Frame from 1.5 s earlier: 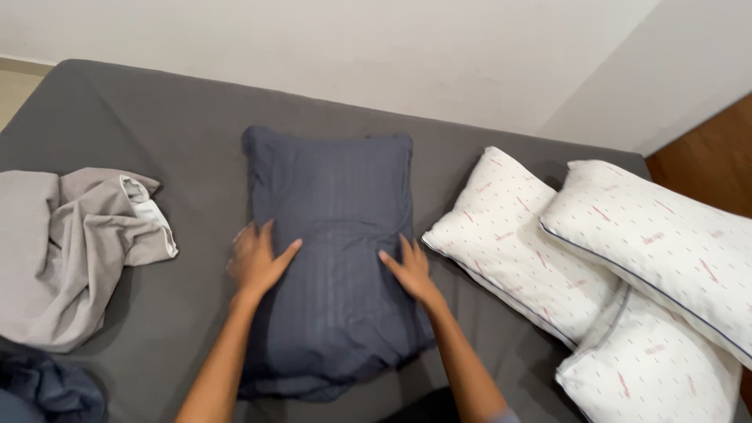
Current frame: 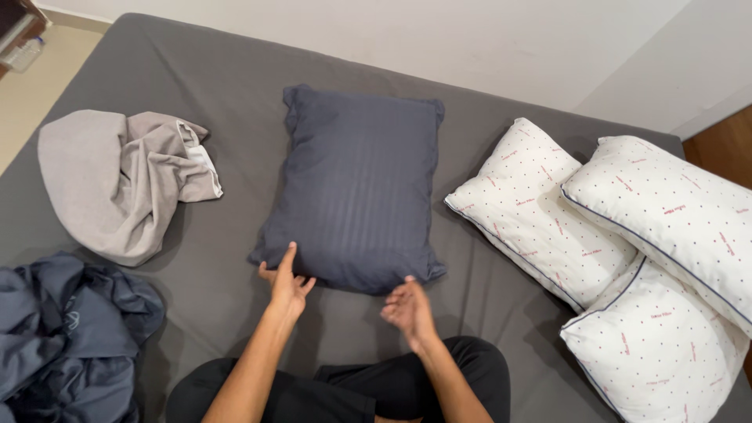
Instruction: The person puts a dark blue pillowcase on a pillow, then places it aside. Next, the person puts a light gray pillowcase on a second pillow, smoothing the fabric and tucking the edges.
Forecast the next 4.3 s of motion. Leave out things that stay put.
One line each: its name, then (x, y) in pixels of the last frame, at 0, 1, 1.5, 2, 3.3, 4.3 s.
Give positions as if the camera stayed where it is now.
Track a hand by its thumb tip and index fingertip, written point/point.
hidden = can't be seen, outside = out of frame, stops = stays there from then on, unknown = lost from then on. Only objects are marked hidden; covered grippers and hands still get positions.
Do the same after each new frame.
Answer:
pillow in dark blue pillowcase: (355, 190) (374, 182) (388, 199) (389, 182) outside outside
left hand: (292, 245)/(262, 263) (312, 231)/(281, 228) (353, 276)/(330, 246) (342, 131)/(314, 97) outside outside
right hand: (411, 279)/(396, 291) (436, 261)/(425, 258) (440, 247)/(432, 247) (413, 269)/(448, 267) outside outside

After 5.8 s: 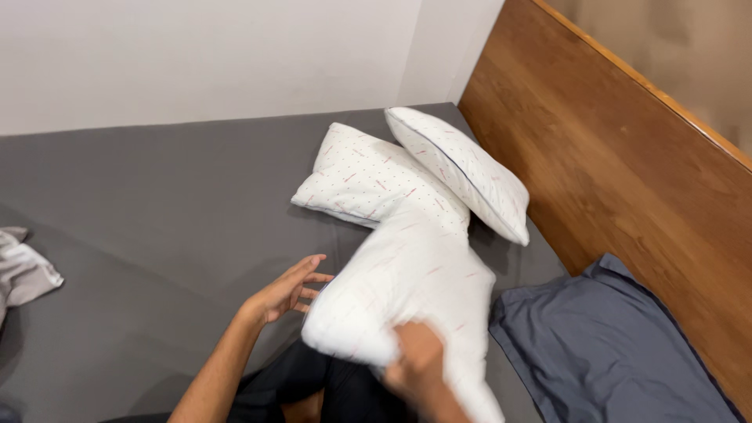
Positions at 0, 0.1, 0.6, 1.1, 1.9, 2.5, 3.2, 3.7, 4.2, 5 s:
white dotted pillow: (405, 305) (374, 332) (376, 328) (232, 268) (185, 260) (202, 290) (232, 340) (236, 330) (242, 333) (202, 327)
left hand: (317, 259)/(322, 259) (326, 272)/(323, 266) (340, 315)/(339, 267) (156, 322)/(121, 282) (194, 279)/(160, 253) (154, 301)/(119, 293) (217, 308)/(193, 286) (206, 286)/(178, 267) (218, 300)/(180, 277) (178, 317)/(159, 267)
right hand: (393, 348)/(392, 328) (361, 391)/(351, 360) (435, 323)/(454, 316) (272, 250)/(289, 208) (208, 272)/(214, 239) (249, 277)/(270, 240) (179, 250)/(180, 216) (200, 267)/(203, 238) (214, 272)/(215, 247) (210, 305)/(202, 271)

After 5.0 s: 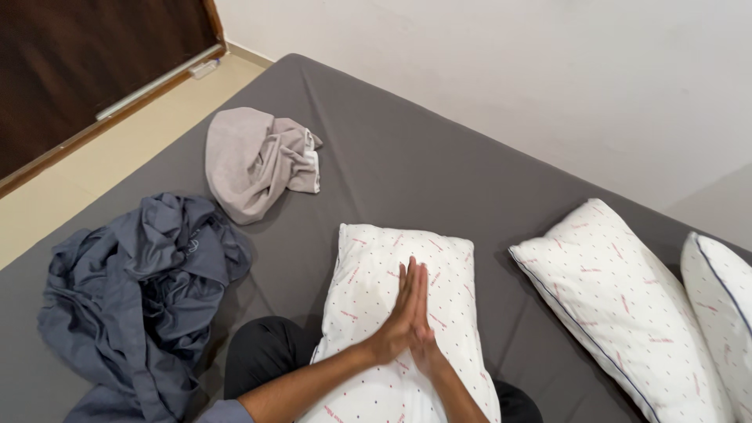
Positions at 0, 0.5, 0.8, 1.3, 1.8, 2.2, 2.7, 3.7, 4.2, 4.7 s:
white dotted pillow: (402, 329) (396, 305) (408, 352) stops
light gray pillowcase: (253, 162) (253, 162) (253, 162) (273, 160) (363, 276) (412, 281) (437, 201) (422, 213) (425, 219) (414, 218)
left hand: (420, 331)/(414, 265) (395, 356)/(375, 384) (344, 235)/(331, 223) (277, 164)/(277, 154) (449, 295)/(452, 281) (364, 284)/(347, 242) (399, 145)/(402, 111) (363, 198)/(366, 203) (425, 261)/(425, 240) (361, 227)/(363, 216)
right hand: (438, 334)/(426, 281) (405, 339)/(398, 285) (391, 285)/(399, 258) (413, 270)/(416, 257) (429, 273)/(431, 260) (493, 269)/(502, 259) (495, 278)/(515, 256) (519, 254)/(531, 253) (480, 255)/(487, 255) (495, 265)/(502, 253)

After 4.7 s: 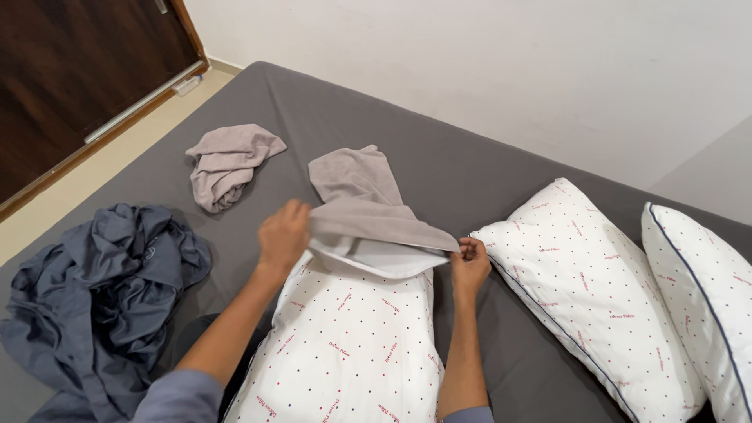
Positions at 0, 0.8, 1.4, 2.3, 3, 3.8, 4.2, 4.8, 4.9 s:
white dotted pillow: (347, 343) (347, 343) (347, 343) (347, 343) (347, 343) (347, 343) (356, 302) (364, 315) (364, 317)
light gray pillowcase: (367, 211) (340, 258) (367, 107) (371, 218) (398, 201) (386, 187) (382, 188) stops
left hand: (307, 223)/(306, 212) (244, 330)/(250, 283) (286, 66)/(281, 33) (302, 282)/(299, 257) (308, 216)/(305, 200) (329, 226)/(328, 214) (332, 220)/(325, 215) (337, 233)/(329, 230) (338, 232)/(331, 231)
right hand: (453, 253)/(460, 240) (433, 339)/(412, 313) (492, 106)/(493, 85) (438, 325)/(452, 309) (488, 264)/(490, 251) (447, 250)/(451, 236) (324, 248)/(341, 223) (335, 255)/(362, 241) (334, 255)/(361, 240)

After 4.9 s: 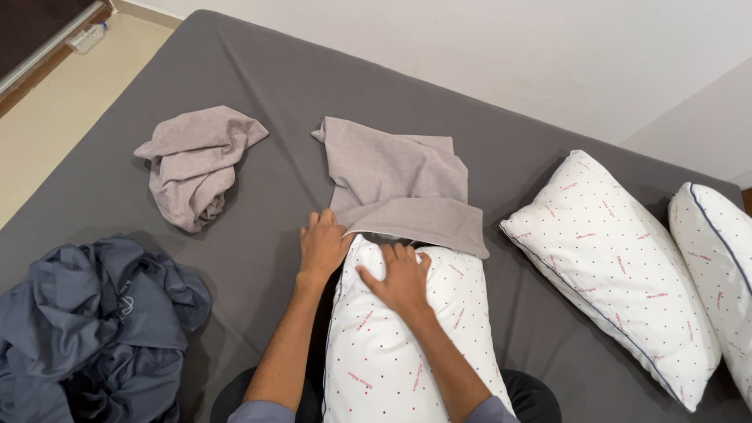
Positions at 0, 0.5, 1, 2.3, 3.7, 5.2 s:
white dotted pillow: (409, 338) (405, 334) (416, 338) (402, 326) (388, 315) (388, 315)
left hand: (354, 237)/(344, 236) (350, 254)/(346, 256) (346, 260)/(349, 253) (455, 264)/(442, 239) (344, 246)/(336, 217) (343, 256)/(339, 250)
right hand: (360, 269)/(385, 246) (371, 250)/(395, 222) (476, 260)/(481, 254) (462, 242)/(465, 232) (467, 246)/(477, 237) (462, 253)/(474, 226)

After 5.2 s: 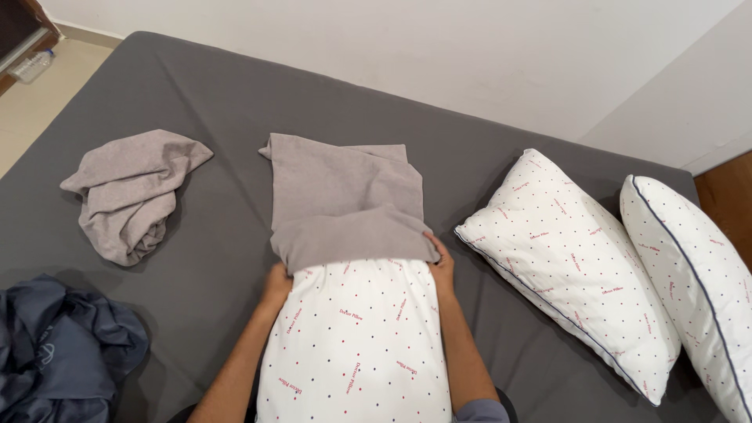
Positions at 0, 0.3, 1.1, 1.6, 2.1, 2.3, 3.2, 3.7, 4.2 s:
light gray pillowcase: (349, 200) (350, 206) (343, 210) (350, 202) (342, 206) (339, 219) (342, 222) (338, 229) (342, 241)
left hand: (297, 275)/(294, 270) (283, 286)/(275, 271) (284, 297)/(275, 295) (298, 264)/(298, 256) (278, 279)/(255, 268) (268, 298)/(259, 296) (288, 297)/(284, 283) (265, 315)/(253, 297) (284, 336)/(271, 319)
right hand: (416, 261)/(425, 232) (424, 259)/(438, 235) (415, 280)/(419, 263) (416, 256)/(422, 241) (418, 259)/(421, 253) (414, 278)/(412, 270) (414, 282)/(410, 266) (426, 296)/(430, 279) (426, 309)/(432, 293)

